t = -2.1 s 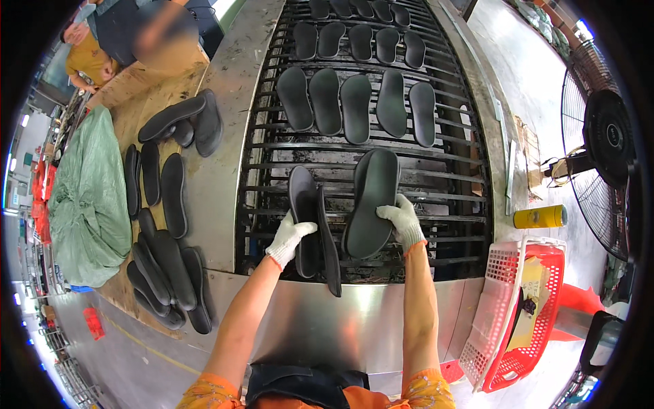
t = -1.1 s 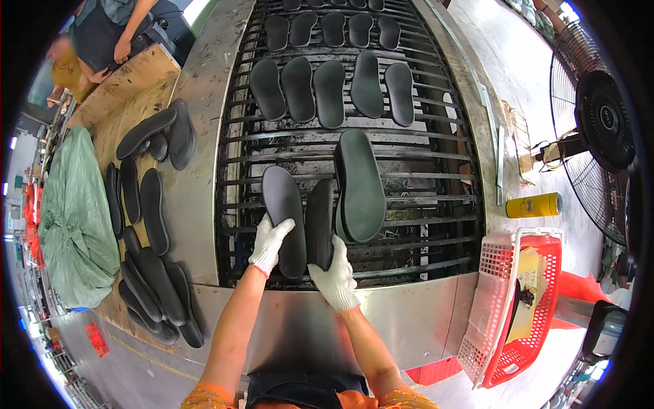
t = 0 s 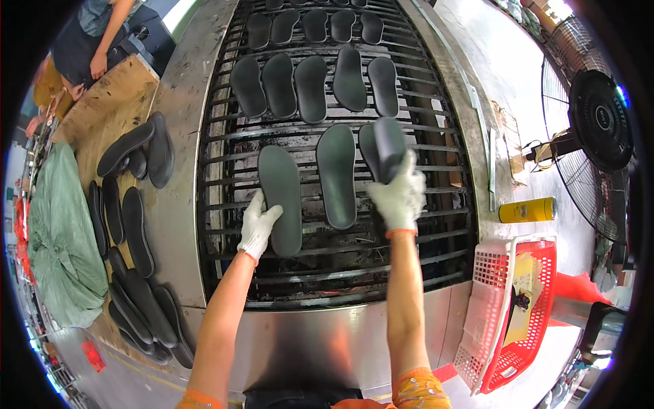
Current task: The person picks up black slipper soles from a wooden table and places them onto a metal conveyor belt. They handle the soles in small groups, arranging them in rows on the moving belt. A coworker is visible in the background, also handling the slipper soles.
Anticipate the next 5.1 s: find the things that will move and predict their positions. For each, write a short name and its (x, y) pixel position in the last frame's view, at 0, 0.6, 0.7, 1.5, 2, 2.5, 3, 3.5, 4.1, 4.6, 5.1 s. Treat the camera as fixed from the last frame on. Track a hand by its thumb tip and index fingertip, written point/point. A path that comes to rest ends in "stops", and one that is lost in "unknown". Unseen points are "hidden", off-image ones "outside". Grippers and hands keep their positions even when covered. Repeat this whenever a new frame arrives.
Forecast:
black slipper sole: (280, 199) (290, 182) (279, 114) stops
black slipper sole: (390, 158) (395, 171) stops
black slipper sole: (386, 169) (334, 158) (297, 168) (243, 109) stops
bunch of black slipper soles: (160, 315) (160, 315) (160, 315) (160, 315) (159, 308) (153, 304) (173, 317) (174, 317) (165, 323) (148, 232) (194, 292)
pair of black slipper soles: (130, 310) (130, 310) (130, 310) (130, 310) (124, 302) (125, 301) (143, 322) (151, 326) (145, 327) (118, 240) (159, 294)
left hand: (280, 208)/(272, 185) (286, 193)/(275, 178) (280, 201)/(270, 188) (154, 319)/(138, 314) (158, 313)/(128, 301) (156, 315)/(126, 300) (162, 336)/(137, 322) (173, 344)/(148, 329) (171, 352)/(149, 326) (140, 265)/(129, 241) (188, 327)/(175, 296)
right hand: (378, 187)/(413, 154) (329, 192)/(358, 158) (291, 195)/(318, 159) (194, 288)/(204, 264) (172, 312)/(183, 296) (184, 323)/(185, 305) (205, 335)/(194, 299) (188, 316)/(185, 294) (181, 329)/(182, 311) (151, 244)/(166, 217) (208, 315)/(215, 278)

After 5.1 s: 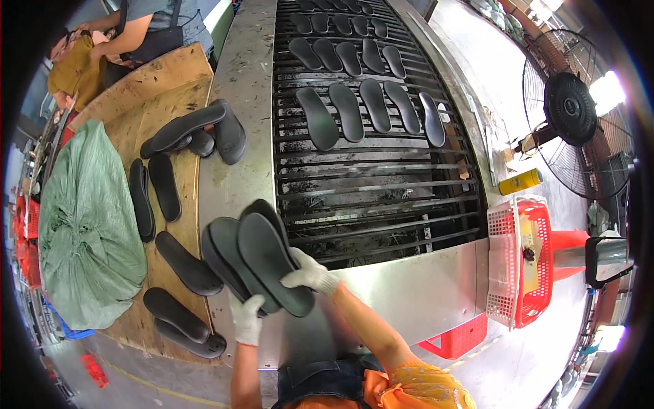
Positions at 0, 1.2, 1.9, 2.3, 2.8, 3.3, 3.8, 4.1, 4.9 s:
bunch of black slipper soles: (272, 258) (418, 196) (419, 190) (414, 162) stops
pair of black slipper soles: (233, 263) (342, 196) (333, 190) (338, 158) stops
pair of black slipper soles: (182, 322) (182, 322) (182, 322) (182, 322) (186, 319) (176, 311) (180, 280) (200, 272) (210, 282)
black slipper sole: (187, 263) (187, 263) (187, 263) (187, 263) (182, 261) (174, 300) (179, 273) (203, 257) (214, 259)
left hand: (260, 298)/(241, 270) (338, 223)/(326, 206) (325, 221)/(304, 212) (243, 298)/(230, 292) (204, 337)/(182, 342) (199, 323)/(182, 321) (203, 303)/(196, 293) (170, 254)/(164, 254) (155, 216)/(149, 226)
right hand: (284, 281)/(283, 249) (431, 204)/(433, 195) (439, 213)/(447, 203) (362, 259)/(363, 239) (218, 288)/(197, 259) (213, 323)/(192, 290) (214, 314)/(195, 286) (237, 293)/(227, 269) (245, 295)/(243, 285)

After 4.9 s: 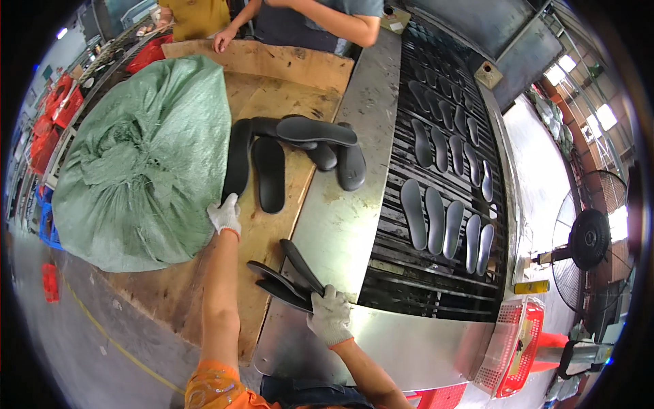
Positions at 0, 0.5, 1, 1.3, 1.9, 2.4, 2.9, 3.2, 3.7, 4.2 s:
pair of black slipper soles: (282, 286) (281, 286) (323, 277) (333, 296) (422, 288) (449, 276) (457, 276) (461, 277) (465, 257) (465, 257)
black slipper sole: (302, 268) (301, 269) (325, 309) (342, 325) (429, 308) (461, 286) (462, 287) (469, 288) (480, 271) (491, 267)
black slipper sole: (237, 161) (237, 157) (257, 250) (304, 314) (408, 305) (429, 271) (431, 266) (432, 263) (436, 258) (430, 251)
left hand: (236, 194)/(218, 197) (236, 185)/(215, 188) (252, 289)/(240, 268) (292, 349)/(281, 322) (372, 329)/(367, 305) (396, 295)/(390, 281) (396, 292)/(390, 281) (396, 291)/(390, 280) (397, 288)/(392, 275) (400, 283)/(393, 271)
right hand: (315, 311)/(318, 301) (310, 314)/(314, 303) (326, 322)/(328, 303) (332, 338)/(328, 324) (410, 319)/(407, 305) (450, 294)/(448, 284) (455, 292)/(452, 288) (468, 292)/(471, 288) (456, 283)/(474, 269) (474, 276)/(484, 270)

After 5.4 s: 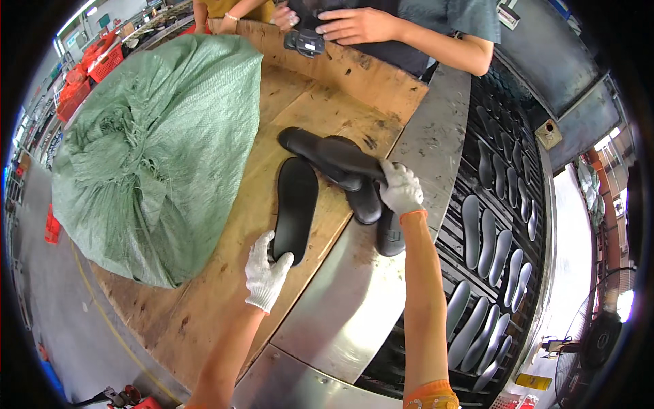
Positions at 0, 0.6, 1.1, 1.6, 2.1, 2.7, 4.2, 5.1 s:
black slipper sole: (295, 210) (268, 240) (237, 325) (240, 326) (240, 326) (240, 326) (278, 359) (410, 335)
black slipper sole: (353, 161) (310, 185) (295, 293) (295, 293) (303, 323) (294, 340) (355, 391) (457, 371)
black slipper sole: (390, 227) (390, 227) (391, 207) (353, 242) (308, 283) (314, 301) (370, 362) (460, 351)
black slipper sole: (317, 155) (284, 196) (249, 273) (259, 262) (263, 264) (266, 262) (277, 294) (266, 300)
black slipper sole: (360, 194) (328, 246) (292, 331) (292, 331) (292, 331) (289, 335) (324, 372) (434, 351)
left hand: (289, 257)/(271, 233) (277, 285)/(260, 253) (245, 356)/(226, 330) (275, 319)/(251, 280) (275, 317)/(255, 278) (264, 299)/(245, 272) (283, 383)/(280, 359) (302, 338)/(291, 314)
right hand: (386, 185)/(386, 161) (345, 212)/(337, 200) (363, 253)/(383, 229) (376, 284)/(368, 263) (313, 330)/(314, 308) (312, 340)/(312, 318) (354, 394)/(358, 373) (457, 372)/(456, 367)

